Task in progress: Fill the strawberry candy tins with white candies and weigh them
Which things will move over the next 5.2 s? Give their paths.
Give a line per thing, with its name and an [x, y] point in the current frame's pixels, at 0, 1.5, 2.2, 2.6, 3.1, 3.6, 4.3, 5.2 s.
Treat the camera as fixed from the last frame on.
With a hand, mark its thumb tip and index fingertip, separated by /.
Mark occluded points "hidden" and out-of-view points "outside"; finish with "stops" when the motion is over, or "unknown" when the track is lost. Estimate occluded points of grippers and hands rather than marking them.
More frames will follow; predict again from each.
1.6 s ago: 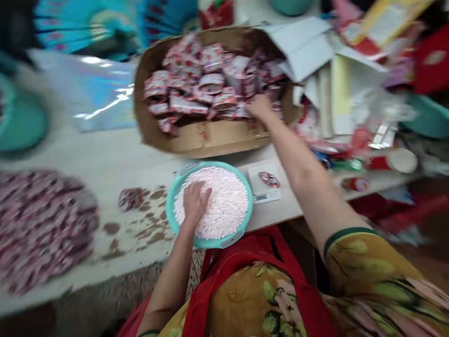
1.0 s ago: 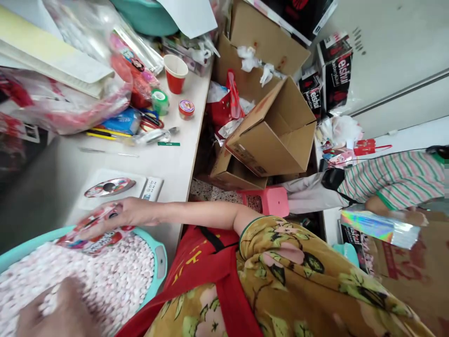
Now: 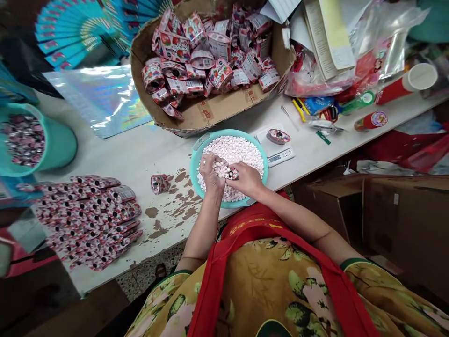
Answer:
strawberry candy tin: [279, 137] [279, 137] [279, 137] [279, 137] [279, 137] [279, 137] [279, 137] [241, 127]
strawberry candy tin: [232, 173] [235, 162] [248, 167] [312, 160] [320, 161] [321, 164] [317, 160] [289, 140]
left hand: [215, 153]/[212, 161] [217, 130]/[224, 147] [212, 146]/[217, 151] [273, 139]/[276, 140] [276, 134]/[279, 132] [280, 135]/[276, 140] [277, 138]/[279, 137] [242, 133]/[238, 133]
right hand: [227, 179]/[227, 169] [233, 167]/[232, 158] [248, 173]/[246, 160] [305, 161]/[309, 152] [316, 160]/[320, 154] [316, 164]/[322, 156] [313, 158]/[318, 153] [286, 143]/[290, 134]

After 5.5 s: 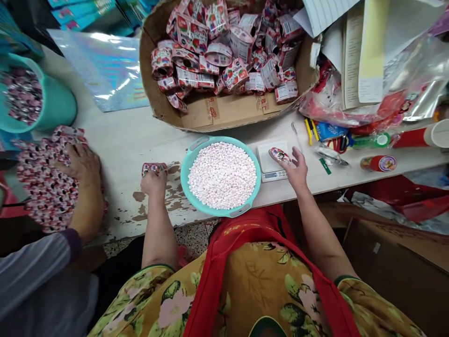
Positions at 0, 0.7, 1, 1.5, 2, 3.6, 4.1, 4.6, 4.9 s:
strawberry candy tin: [281, 156] [280, 155] [281, 155] [172, 144] [155, 151] [154, 160] stops
strawberry candy tin: [254, 82] [254, 82] [254, 82] [254, 82] hidden [227, 185] [225, 178] [222, 172] [226, 171]
left hand: [162, 170]/[159, 174] [228, 174]/[230, 172] [223, 169]/[225, 165] [184, 146]/[167, 139] [161, 157]/[152, 157] unknown
right hand: [282, 161]/[291, 149] [301, 169]/[303, 165] [277, 162]/[286, 153] [246, 93]/[255, 69] unknown

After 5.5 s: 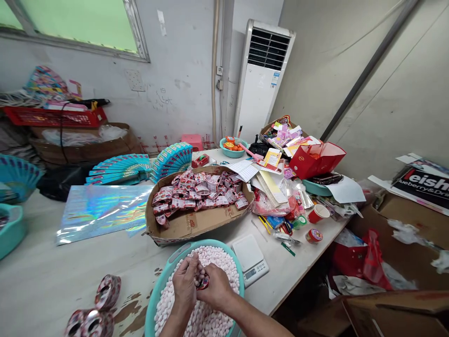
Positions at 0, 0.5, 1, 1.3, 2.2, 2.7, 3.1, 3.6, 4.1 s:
strawberry candy tin: [201, 279] [204, 279] [207, 283] [207, 282] [219, 258] [207, 275] [201, 277] [198, 279] [206, 290]
left hand: [199, 253]/[195, 266] [199, 255]/[198, 272] [202, 257]/[200, 276] [202, 256]/[200, 275] [182, 244]/[181, 262] [199, 247]/[200, 260] [188, 250]/[190, 265] [186, 255]/[192, 266] [187, 252]/[187, 261]
right hand: [196, 291]/[197, 280] [196, 293]/[200, 283] [198, 296]/[200, 285] [198, 294]/[200, 282] [210, 266]/[213, 252] [200, 283]/[200, 268] [196, 286]/[196, 270] [192, 287]/[193, 274] [202, 298]/[201, 281]

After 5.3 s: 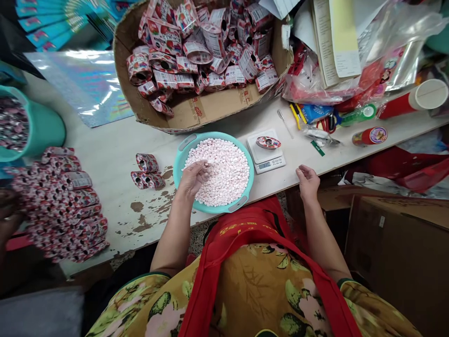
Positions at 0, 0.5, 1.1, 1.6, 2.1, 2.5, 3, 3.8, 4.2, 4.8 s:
strawberry candy tin: [268, 142] [268, 142] [268, 142] [268, 142] [268, 142] [268, 143] [254, 134] [198, 171] [188, 174] [141, 202]
left hand: [208, 164]/[207, 163] [222, 169]/[222, 167] [233, 154]/[230, 158] [265, 142]/[272, 143] [236, 140]/[238, 140] [263, 146]/[265, 135] [254, 143]/[253, 126] [199, 174]/[190, 166] [189, 178]/[179, 170] [149, 197]/[134, 206]
right hand: [297, 169]/[300, 166] [300, 167]/[302, 164] [299, 164]/[301, 162] [306, 169]/[306, 168] [301, 171]/[302, 169] [302, 174]/[304, 172] [286, 125]/[288, 117] [214, 153]/[212, 150] [187, 170]/[186, 167] [244, 60]/[258, 50]

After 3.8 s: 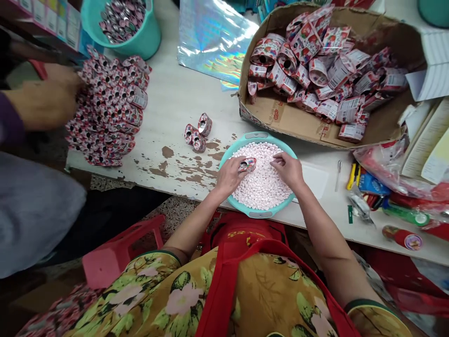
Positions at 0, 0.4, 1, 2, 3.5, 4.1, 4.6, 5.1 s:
strawberry candy tin: [246, 166] [241, 164] [176, 154] [179, 156] stops
strawberry candy tin: [349, 110] [349, 110] [352, 105] [291, 183] [273, 176] [276, 179] [281, 182] [316, 188]
left hand: [248, 170]/[245, 158] [241, 169]/[238, 156] [185, 154]/[168, 153] unknown
right hand: [272, 162]/[271, 158] [254, 166]/[253, 162] [346, 105]/[363, 105] [280, 185]/[287, 174] [265, 181]/[269, 171] [270, 183]/[273, 175] [273, 185]/[277, 176] [308, 187]/[315, 179]

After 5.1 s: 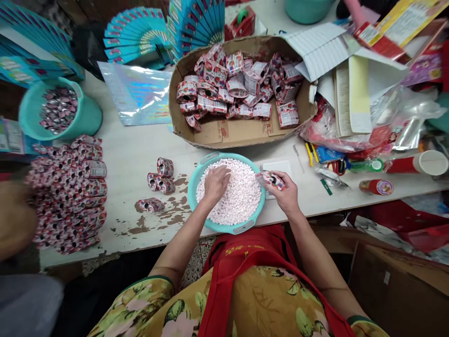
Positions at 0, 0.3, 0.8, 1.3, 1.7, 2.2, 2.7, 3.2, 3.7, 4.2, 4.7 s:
strawberry candy tin: [274, 180] [279, 171] [277, 171] [277, 171] [277, 171] [277, 171] [277, 171] [277, 171] [277, 171] [277, 171] hidden
strawberry candy tin: hidden hidden [264, 94] [265, 139] [232, 188] [231, 185] [232, 183] [236, 184] [235, 187] [263, 195] [322, 189]
left hand: [230, 170]/[231, 170] [238, 172]/[233, 167] [228, 177]/[225, 178] [212, 166]/[214, 175] [205, 166]/[213, 177] [211, 158]/[215, 173] [213, 154]/[219, 168] [224, 154]/[228, 171] [227, 163]/[228, 179] [219, 157]/[220, 169] unknown
right hand: [264, 182]/[269, 172] [275, 173]/[280, 165] [254, 112]/[261, 107] [262, 146]/[264, 133] [225, 195]/[224, 185] [225, 191]/[226, 184] [227, 189]/[227, 181] [228, 188]/[228, 182] [228, 192]/[228, 185] [258, 199]/[260, 185] [323, 187]/[323, 181]

